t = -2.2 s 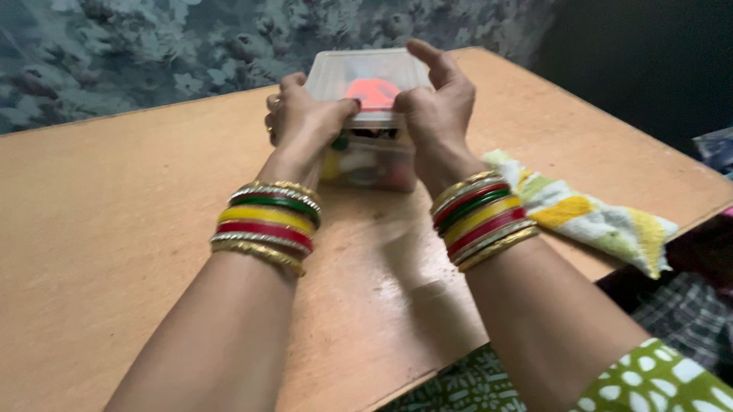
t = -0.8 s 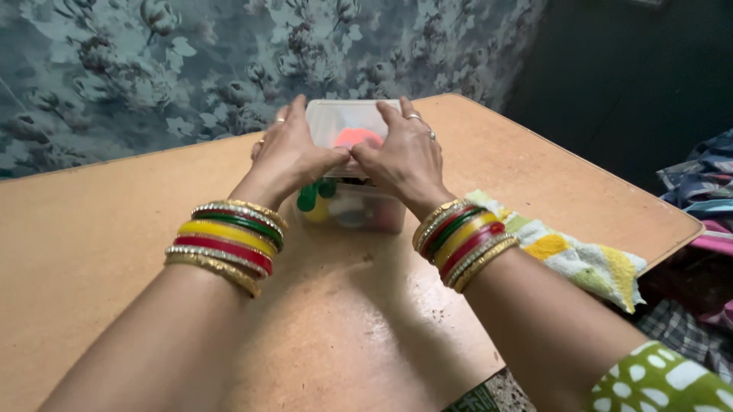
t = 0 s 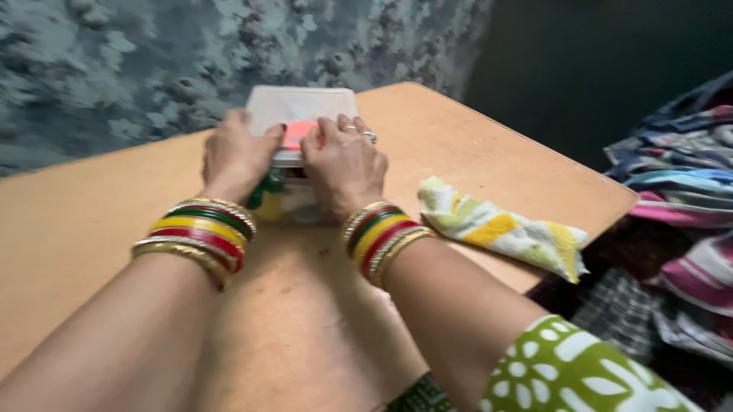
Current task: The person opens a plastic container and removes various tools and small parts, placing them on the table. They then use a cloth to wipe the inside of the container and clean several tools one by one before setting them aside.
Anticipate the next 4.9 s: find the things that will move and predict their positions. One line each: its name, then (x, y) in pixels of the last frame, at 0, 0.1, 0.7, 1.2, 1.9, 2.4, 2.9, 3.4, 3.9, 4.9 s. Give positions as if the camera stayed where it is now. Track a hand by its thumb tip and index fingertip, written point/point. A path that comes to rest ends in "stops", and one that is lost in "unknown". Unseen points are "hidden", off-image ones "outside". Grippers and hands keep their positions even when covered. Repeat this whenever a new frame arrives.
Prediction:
translucent plastic lid: (300, 121) (307, 119) (319, 121) (292, 122) (303, 119) (268, 97) (78, 109) (79, 248) (146, 220) (146, 220)
left hand: (278, 132)/(239, 118) (283, 125)/(224, 103) (283, 139)/(247, 132) (279, 152)/(220, 154) (266, 144)/(230, 141) (216, 116)/(209, 116) (43, 135)/(41, 119) (80, 234)/(18, 237) (256, 136)/(228, 133) (282, 170)/(264, 147)
right hand: (313, 133)/(320, 129) (317, 130)/(333, 109) (314, 140)/(338, 119) (312, 144)/(329, 110) (338, 120)/(363, 105) (340, 110)/(348, 103) (193, 146)/(213, 118) (118, 225)/(135, 156) (264, 130)/(275, 121) (320, 123)/(331, 139)

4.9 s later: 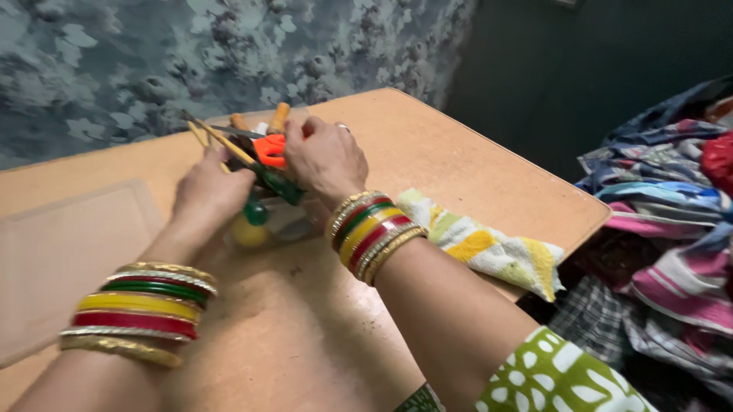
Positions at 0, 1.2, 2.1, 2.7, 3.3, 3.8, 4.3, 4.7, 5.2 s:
clear plastic container: (269, 200) (283, 220) (273, 233) stops
green-handled screwdriver: (246, 162) (246, 162) (244, 199) (230, 206) (184, 207) (115, 220) (66, 286) (60, 248) (60, 248)
green-handled screwdriver: (261, 164) (261, 164) (261, 164) (261, 164) (246, 204) (208, 247) (167, 292) (163, 349) (163, 349)
orange-handled scissors: (263, 147) (263, 147) (270, 166) (262, 162) (251, 162) (158, 150) (104, 282) (105, 255) (105, 255)
wooden-handled spring grip: (261, 124) (261, 124) (261, 124) (261, 124) (261, 124) (261, 124) (261, 124) (261, 124) (256, 169)
left hand: (251, 172)/(232, 147) (230, 176)/(229, 166) (244, 171)/(217, 176) (230, 167)/(205, 151) (192, 162)/(190, 164) (110, 178)/(114, 169) (62, 254)/(59, 215) (155, 193)/(142, 168) (264, 163)/(247, 148)
right hand: (290, 122)/(304, 140) (331, 157)/(339, 152) (256, 171)/(278, 156) (243, 179)/(277, 162) (247, 184)/(275, 179) (159, 136)/(166, 103) (90, 238)/(105, 224) (149, 179)/(136, 138) (267, 155)/(296, 129)

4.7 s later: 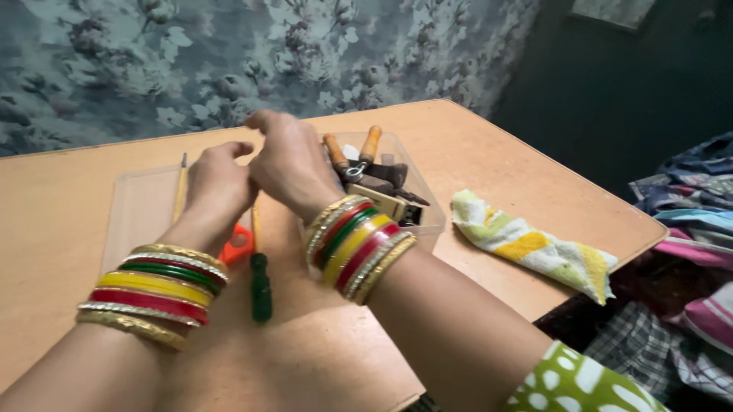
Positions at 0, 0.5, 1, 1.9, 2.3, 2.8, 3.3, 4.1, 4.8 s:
wooden-handled spring grip: (354, 156) (358, 152) (355, 148) (334, 142) (321, 126) (320, 126) (322, 135) (321, 114) (326, 119)
left hand: (256, 168)/(246, 145) (352, 151)/(336, 136) (340, 156)/(319, 134) (331, 136)/(306, 112) (307, 123)/(289, 88) (297, 124)/(303, 115) (316, 132)/(312, 125) (319, 129)/(302, 105) (304, 106)/(295, 73)
right hand: (260, 154)/(253, 117) (359, 143)/(384, 122) (358, 141)/(386, 107) (382, 145)/(388, 121) (332, 188)/(329, 122) (311, 186)/(320, 142) (322, 162)/(326, 130) (361, 155)/(357, 128) (351, 119)/(356, 110)

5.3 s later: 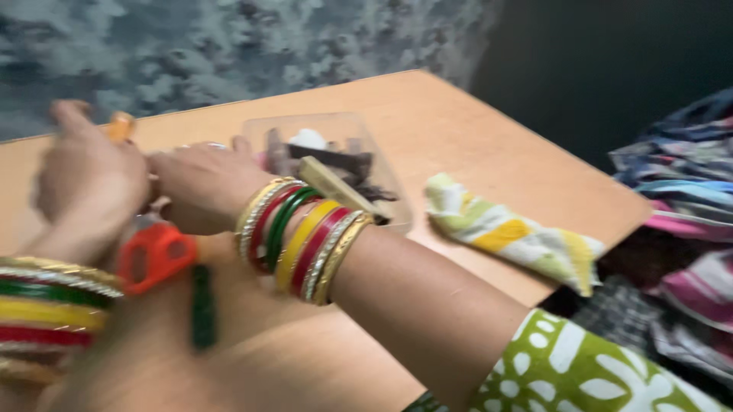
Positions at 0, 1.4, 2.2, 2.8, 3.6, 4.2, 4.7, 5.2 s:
wooden-handled spring grip: (132, 154) hidden (158, 198) stops
rusty pointed chisel: (277, 154) (277, 154) (324, 145) (304, 151) (240, 119) (119, 136) outside outside
dark flat chisel: (330, 159) hidden (348, 139) (335, 141) (306, 120) (157, 59) (83, 145) (26, 210)
left hand: (124, 150)/(77, 121) (294, 155)/(289, 127) (306, 176)/(264, 145) (305, 162)/(264, 138) (255, 128)/(200, 97) (177, 135)/(113, 103) (76, 245)/outside (53, 255)/(26, 223)
right hand: (163, 212)/(150, 181) (317, 151)/(318, 138) (325, 179)/(328, 150) (316, 170)/(324, 147) (320, 137)/(315, 120) (208, 88)/(216, 73) (90, 209)/(105, 223) (89, 235)/(100, 233)

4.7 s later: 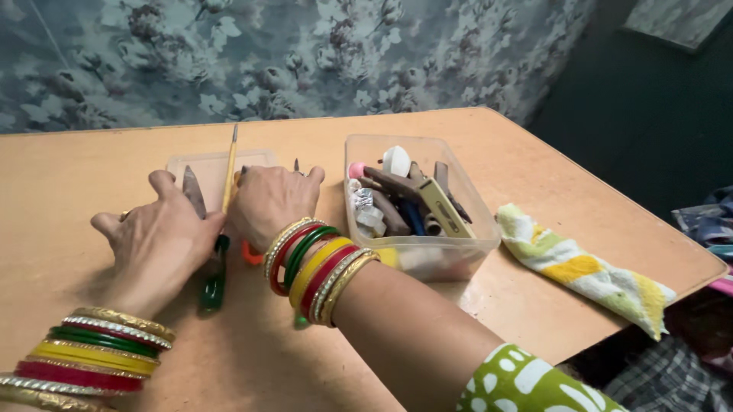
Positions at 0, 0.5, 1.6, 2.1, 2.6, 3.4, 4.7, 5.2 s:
rusty pointed chisel: (197, 206) (188, 220) (214, 216) stops
dark flat chisel: (291, 136) (247, 176) (245, 200) stops
short rusty chisel: (392, 182) (392, 182) (386, 181) (392, 175) (392, 154) (366, 91) (332, 104) (213, 166)
cream and metal stapler: (444, 209) (444, 209) (444, 209) (444, 209) (444, 209) (444, 209) (412, 94) (242, 95)
left hand: (222, 215)/(160, 187) (204, 220)/(186, 192) (383, 195)/(356, 171) (373, 177)/(362, 165) (390, 137)/(374, 125) (387, 74)/(410, 90) (341, 105)/(339, 135) (208, 174)/(187, 177)
right hand: (245, 187)/(248, 200) (237, 208)/(242, 208) (414, 202)/(422, 174) (415, 192)/(429, 186) (407, 165)/(431, 174) (400, 74)/(403, 94) (405, 88)/(402, 44) (215, 83)/(215, 71)

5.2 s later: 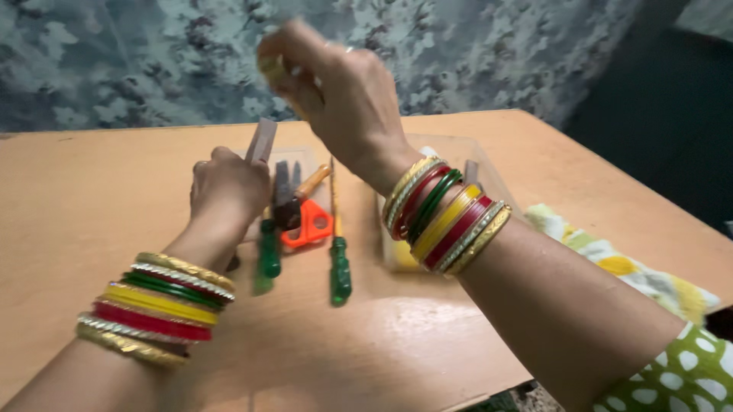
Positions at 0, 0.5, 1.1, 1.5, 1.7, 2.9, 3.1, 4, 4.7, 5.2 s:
short rusty chisel: (257, 154) (217, 177) (253, 211) (253, 211) (253, 211) (253, 211) (253, 211) hidden hidden hidden
cream and metal stapler: (289, 86) (314, 126) (334, 158) (344, 174) stops
metal rod and blue tool bunch: (452, 195) (452, 195) (452, 195) (452, 195) (449, 201) (458, 180) (469, 164) (358, 128) (281, 189) (276, 178)
small rusty metal part: (419, 183) (419, 183) hidden hidden hidden (424, 176) (428, 159) (301, 116) (243, 178) (244, 189)
left hand: (253, 161)/(233, 165) (242, 193)/(227, 188) (357, 156)/(339, 150) (431, 186)/(397, 166) (435, 185)/(399, 158) (425, 163)/(408, 159) (433, 146)/(416, 142) (300, 98)/(272, 110) (243, 177)/(232, 175) (261, 187)/(254, 185)
right hand: (268, 71)/(269, 60) (264, 188)/(255, 179) (399, 144)/(381, 128) (436, 191)/(460, 149) (443, 185)/(468, 171) (447, 188)/(466, 171) (445, 181)/(470, 156) (328, 131)/(351, 100) (278, 168)/(302, 150) (268, 176)/(289, 181)

